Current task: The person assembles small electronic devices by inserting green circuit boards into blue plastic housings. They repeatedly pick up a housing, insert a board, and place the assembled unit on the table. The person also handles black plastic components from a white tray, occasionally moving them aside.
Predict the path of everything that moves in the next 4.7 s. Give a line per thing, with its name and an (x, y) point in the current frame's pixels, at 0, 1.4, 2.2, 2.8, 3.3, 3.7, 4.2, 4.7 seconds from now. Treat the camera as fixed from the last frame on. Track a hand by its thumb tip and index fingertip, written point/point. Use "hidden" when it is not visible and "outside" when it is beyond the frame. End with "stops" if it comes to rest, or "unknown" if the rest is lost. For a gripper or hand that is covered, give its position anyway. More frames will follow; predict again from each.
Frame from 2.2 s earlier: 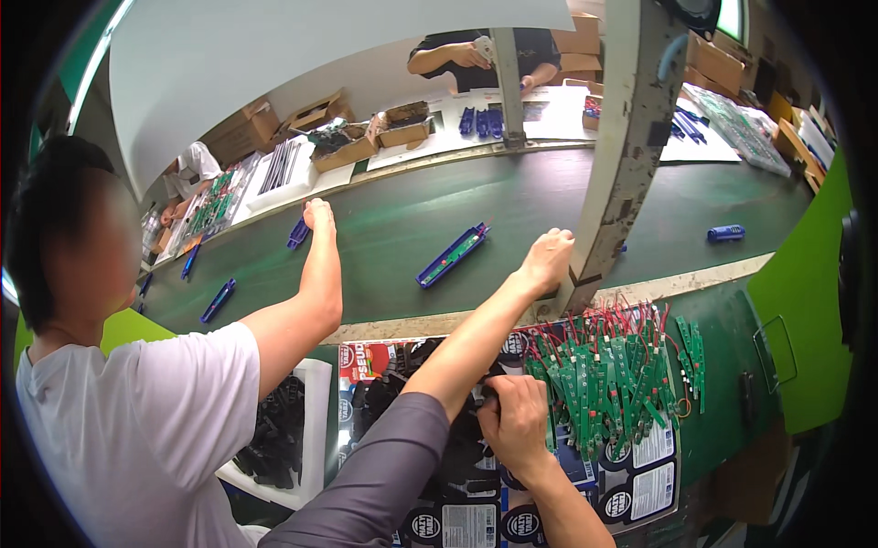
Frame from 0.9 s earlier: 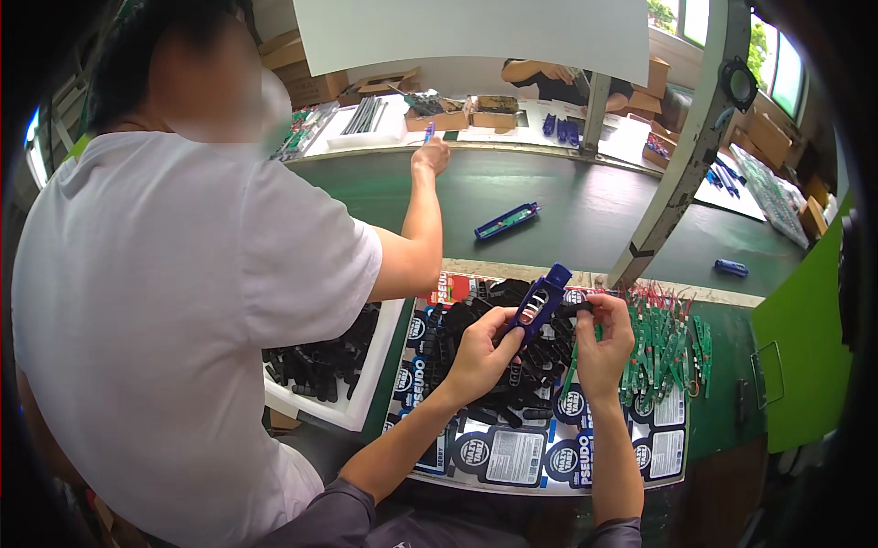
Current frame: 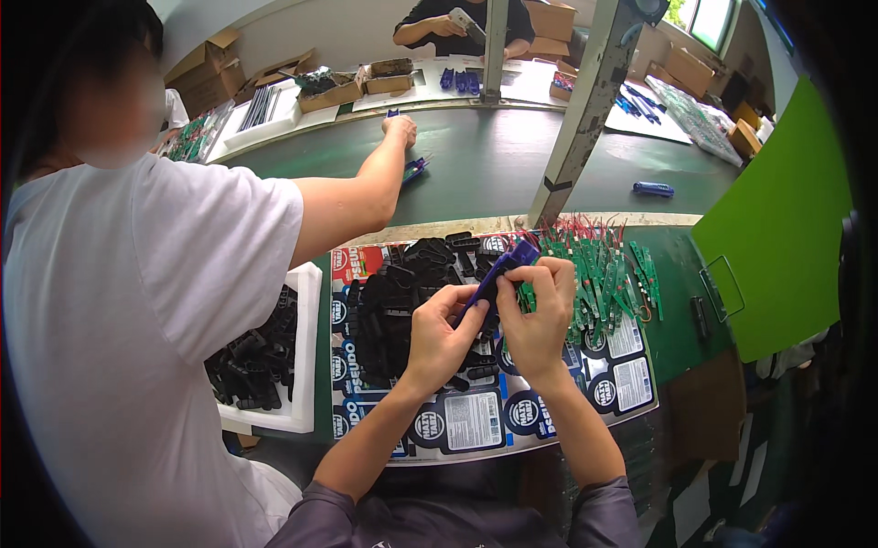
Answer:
blue plastic housing: (498, 279) (484, 290) (505, 295) (509, 296) (508, 299) (507, 304) (504, 304) (512, 299)
green circuit board with red wires: hidden (605, 277) (520, 311) (511, 312) (506, 315) (505, 315) (502, 312) (512, 295)
black plastic button insert: (495, 285) (485, 287) (510, 282) (514, 282) (513, 283) (514, 285) hidden hidden
left hand: (485, 306)/(486, 291) (478, 305)/(479, 285) (483, 291)/(502, 277) (487, 293)/(505, 279) (488, 292)/(506, 278) (488, 294)/(506, 281) (489, 293)/(506, 282) (501, 318)/(508, 288)
right hand: (501, 284)/(517, 269) (601, 249)/(604, 231) (535, 302)/(542, 275) (528, 300)/(533, 277) (523, 302)/(527, 281) (522, 299)/(524, 279) (522, 294)/(528, 272) (516, 293)/(549, 249)

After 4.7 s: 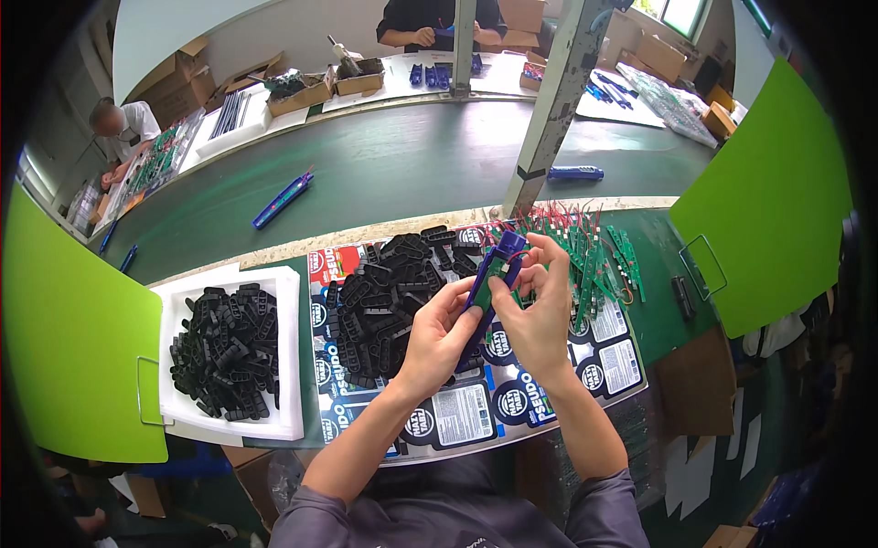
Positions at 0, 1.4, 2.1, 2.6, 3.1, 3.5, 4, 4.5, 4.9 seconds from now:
blue plastic housing: (490, 290) (424, 184) (369, 191) stops
blue plastic housing: (575, 173) (575, 173) (563, 151) (517, 142) (429, 222) (403, 287) (438, 311) (430, 309) (420, 307)
green circuit board with red wires: (490, 286) (425, 185) (369, 189) stops
black plastic button insert: hidden (436, 293) (435, 293) (436, 283) (470, 259) (429, 283) (432, 304) stops
left hand: (480, 309)/(485, 279) (413, 187)/(410, 173) (518, 179)/(520, 162) (486, 163)/(491, 161) (399, 256)/(406, 244) (415, 302)/(416, 284) (411, 315)/(410, 303) (406, 320)/(409, 307) (412, 319)/(415, 310)
right hand: (494, 284)/(524, 237) (444, 300)/(444, 289) (442, 306)/(440, 289) (445, 302)/(440, 284) (477, 266)/(478, 253) (443, 277)/(446, 269) (441, 301)/(459, 263) (582, 262)/(596, 254) (603, 245)/(606, 232)

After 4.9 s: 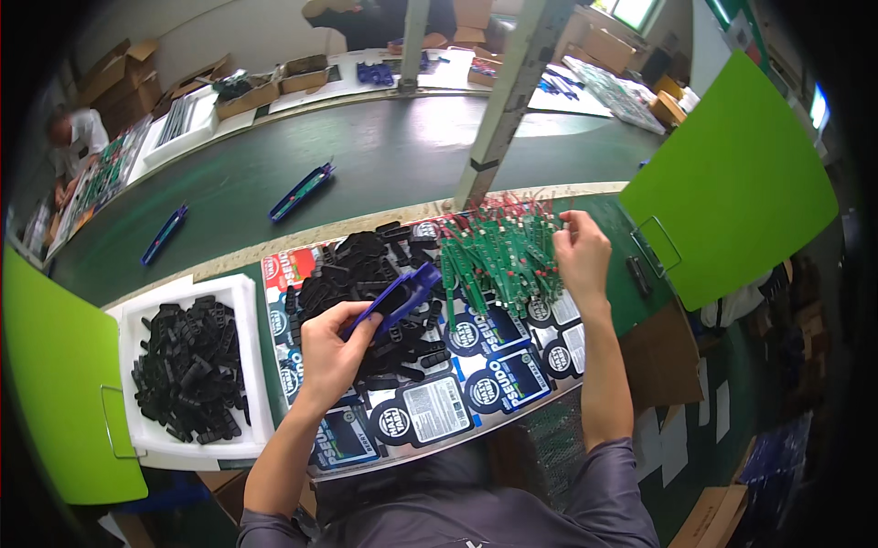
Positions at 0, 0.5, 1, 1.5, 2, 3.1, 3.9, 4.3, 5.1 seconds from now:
blue plastic housing: (394, 301) (374, 295) (372, 302) (375, 305) (378, 313) (355, 269) (367, 165) (355, 163) (285, 180)
green circuit board with red wires: (560, 255) (438, 316) (382, 327) (380, 326) (385, 319) (356, 268) (366, 165) (357, 162) (289, 179)
left hand: (376, 318)/(378, 308) (385, 307)/(390, 300) (369, 307)/(392, 294) (370, 306)/(394, 293) (377, 307)/(398, 296) (354, 297)/(353, 280) (350, 179)/(349, 174) (347, 177)/(334, 162) (317, 346)/(309, 315)
right hand: (560, 231)/(562, 218) (462, 282)/(457, 258) (416, 305)/(417, 272) (411, 305)/(410, 279) (413, 296)/(415, 271) (385, 278)/(406, 226) (396, 303)/(396, 285) (402, 299)/(401, 284) (404, 292)/(406, 283)

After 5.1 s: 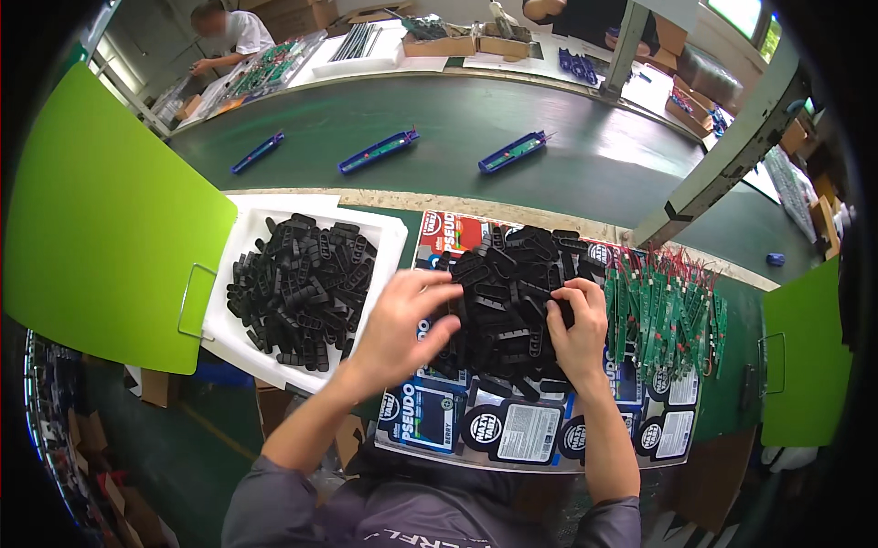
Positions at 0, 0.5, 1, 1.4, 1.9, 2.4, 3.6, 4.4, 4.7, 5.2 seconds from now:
black plastic button insert: (545, 295) (542, 295) (549, 298) (545, 295) (551, 300) (560, 303) (562, 306) (550, 299) (557, 298) (561, 302)
left hand: (452, 326)/(458, 293) (389, 385)/(387, 368) (392, 355)/(390, 342) (393, 337)/(388, 321) (534, 292)/(525, 255) (521, 306)/(511, 268) (491, 282)/(485, 259) (489, 285)/(486, 260) (495, 286)/(488, 261) (498, 284)/(491, 259)
right hand: (554, 306)/(560, 298) (553, 306)/(559, 297) (557, 307)/(563, 297) (557, 307)/(563, 299) (557, 307)/(562, 301) (566, 311)/(572, 306) (572, 315)/(568, 302) (564, 310)/(562, 300) (567, 308)/(565, 299) (573, 308)/(570, 300)

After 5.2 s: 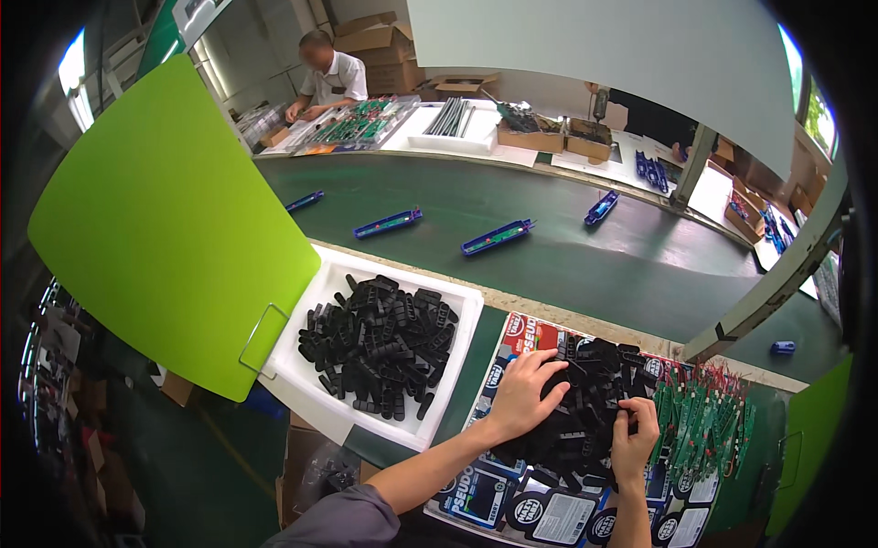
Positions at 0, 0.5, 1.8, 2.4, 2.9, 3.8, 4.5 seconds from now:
black plastic button insert: (615, 407) (616, 400) (632, 399) stops
left hand: (566, 387)/(563, 363) (561, 386)/(559, 363) (577, 473)/(604, 424) (555, 493)/(606, 451) (573, 493)/(602, 442) (584, 433)/(590, 390) (584, 432)/(591, 391)
right hand: (624, 413)/(623, 406) (624, 407)/(626, 398) (637, 405)/(642, 397) (635, 404)/(640, 397) (626, 405)/(631, 397) stops

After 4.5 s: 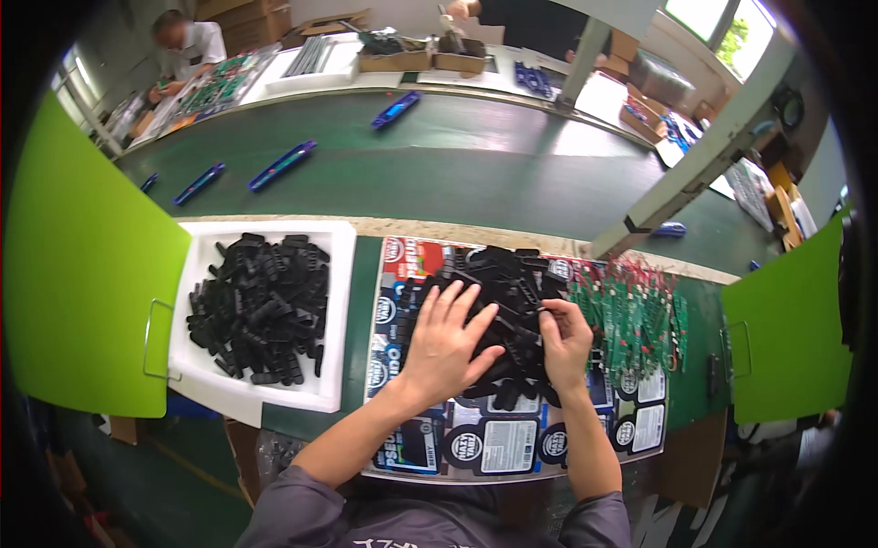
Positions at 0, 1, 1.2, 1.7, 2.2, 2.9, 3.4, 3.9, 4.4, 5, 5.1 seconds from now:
blue plastic housing: (667, 230) (667, 230) (667, 230) (667, 230) (667, 230) (667, 230) (667, 230) (667, 230) (631, 209) (580, 237) (555, 265)
black plastic button insert: (535, 308) (525, 304) (525, 304) (526, 303) (529, 306) (528, 306) (527, 306) (525, 307) (517, 310) (526, 295) (533, 297)
left hand: (498, 351)/(493, 306) (486, 350)/(486, 307) (486, 350)/(486, 308) (490, 348)/(486, 304) (489, 348)/(488, 309) (485, 339)/(485, 316) (498, 336)/(507, 307) (594, 210)/(604, 202) (585, 217)/(592, 205) (526, 241)/(532, 233) (507, 263)/(514, 252)
right hand: (544, 313)/(543, 305) (535, 313)/(535, 304) (534, 315)/(536, 304) (536, 313)/(538, 300) (536, 313)/(539, 305) (542, 312)/(539, 303) (537, 313)/(536, 304) (531, 318)/(531, 306) (526, 319)/(527, 306) (535, 308)/(536, 297) (541, 305)/(542, 293)

